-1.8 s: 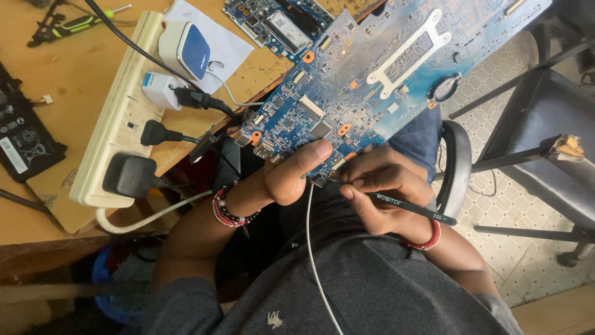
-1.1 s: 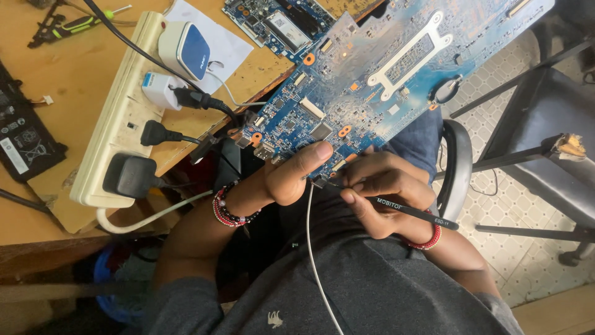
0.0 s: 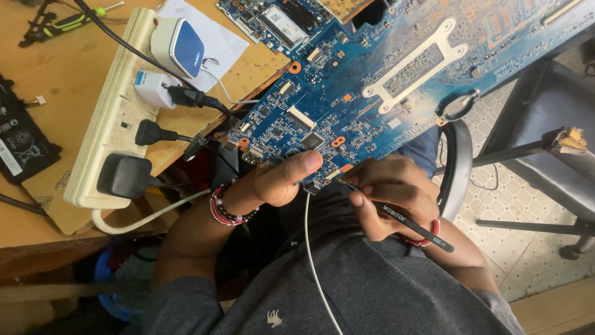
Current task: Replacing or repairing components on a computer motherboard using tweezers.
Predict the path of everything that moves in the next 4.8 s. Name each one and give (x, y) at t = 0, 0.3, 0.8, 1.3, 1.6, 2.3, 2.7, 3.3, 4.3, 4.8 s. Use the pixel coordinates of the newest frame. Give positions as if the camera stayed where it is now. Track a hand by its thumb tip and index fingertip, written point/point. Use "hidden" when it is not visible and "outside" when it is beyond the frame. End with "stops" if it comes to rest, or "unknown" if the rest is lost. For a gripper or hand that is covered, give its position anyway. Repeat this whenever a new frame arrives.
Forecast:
large blue laptop motherboard: (392, 82) (392, 81) (389, 77) (381, 66) (387, 63) (395, 60) (394, 58) (410, 71) (415, 87) (417, 87)
black tweezers: (396, 215) (396, 215) (401, 207) (401, 202) (400, 203) (388, 203) (376, 203) (367, 211) (362, 205) (363, 206)
left hand: (318, 154)/(348, 144) (318, 155)/(353, 149) (316, 149)/(343, 140) (315, 148)/(347, 140) (339, 147)/(361, 131) (338, 179)/(354, 143) (336, 172)/(341, 149) (320, 178)/(349, 151) (316, 178)/(343, 159) (317, 179)/(344, 157)
right hand: (355, 190)/(370, 189) (354, 190)/(371, 185) (367, 181)/(385, 178) (370, 177)/(396, 172) (378, 182)/(402, 182) (352, 183)/(368, 172) (357, 195)/(371, 182) (344, 198)/(358, 196) (339, 194)/(347, 189) (342, 193)/(350, 188)

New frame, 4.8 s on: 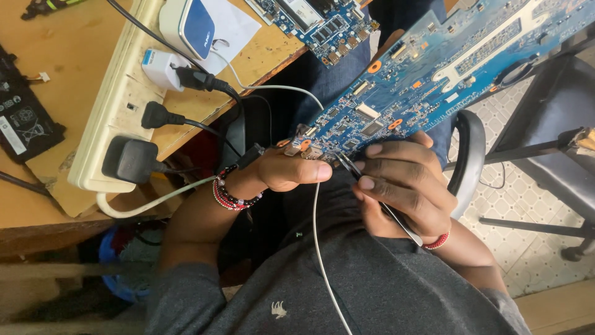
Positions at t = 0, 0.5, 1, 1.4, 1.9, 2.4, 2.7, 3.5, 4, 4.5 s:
large blue laptop motherboard: (443, 76) (439, 75) (435, 65) (437, 130) (436, 128) (434, 135) (436, 135) (431, 136) stops
black tweezers: (377, 200) (381, 198) (397, 206) (419, 200) (416, 188) (413, 191) (413, 190) (408, 191) (406, 193) (402, 194)
left hand: (327, 169)/(356, 148) (330, 168)/(361, 150) (328, 138)/(360, 119) (326, 131)/(339, 126) (323, 122)/(337, 130) (328, 127)/(369, 128) (325, 127)/(351, 132) (322, 130)/(366, 114) (325, 130)/(366, 112) (320, 132)/(361, 117)
right hand: (355, 186)/(365, 182) (354, 183)/(366, 178) (371, 203)/(397, 193) (386, 193)/(414, 178) (367, 172)/(386, 160) (371, 168)/(389, 162) (373, 163)/(389, 159) (364, 170)/(381, 163) (368, 172)/(383, 167) (362, 173)/(378, 166)

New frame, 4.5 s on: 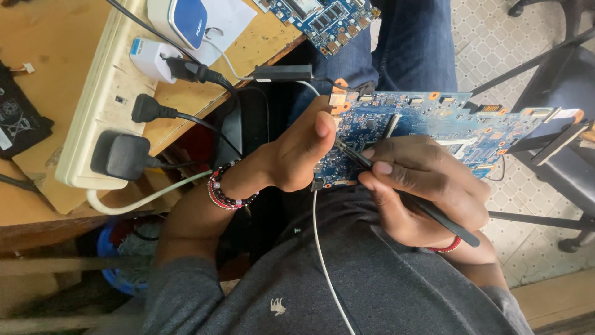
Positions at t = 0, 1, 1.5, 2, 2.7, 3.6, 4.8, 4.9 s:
left hand: (321, 128)/(364, 112) (326, 133)/(370, 116) (327, 132)/(368, 107) (330, 132)/(375, 125) (327, 130)/(368, 119) (319, 126)/(351, 107) (322, 126)/(351, 115) (324, 125)/(353, 114)
right hand: (365, 171)/(382, 165) (369, 174)/(387, 168) (369, 176)/(388, 169) (374, 173)/(390, 168) (375, 172)/(392, 166) (368, 172)/(387, 163) (376, 167)/(393, 161) (379, 166)/(394, 161)

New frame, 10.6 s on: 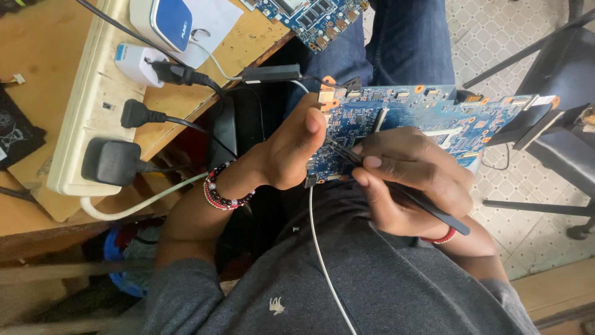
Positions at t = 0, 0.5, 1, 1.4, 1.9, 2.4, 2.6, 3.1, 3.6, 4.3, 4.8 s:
left hand: (313, 124)/(348, 105) (312, 124)/(344, 108) (310, 121)/(343, 106) (312, 119)/(343, 105) (312, 130)/(339, 110) (313, 125)/(339, 114) (312, 129)/(337, 119) (312, 124)/(345, 106) stops

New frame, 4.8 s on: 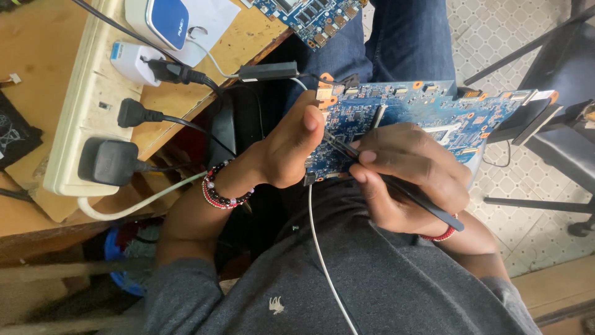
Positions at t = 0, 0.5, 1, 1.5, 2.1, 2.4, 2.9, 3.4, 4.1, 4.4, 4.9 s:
left hand: (311, 130)/(340, 107) (308, 122)/(337, 112) (310, 123)/(330, 125) (309, 121)/(329, 123) (312, 129)/(335, 111) (308, 118)/(340, 106) (307, 121)/(340, 97) (307, 123)/(330, 122) (308, 124)/(329, 122) (308, 120)/(338, 106) (308, 130)/(332, 121)

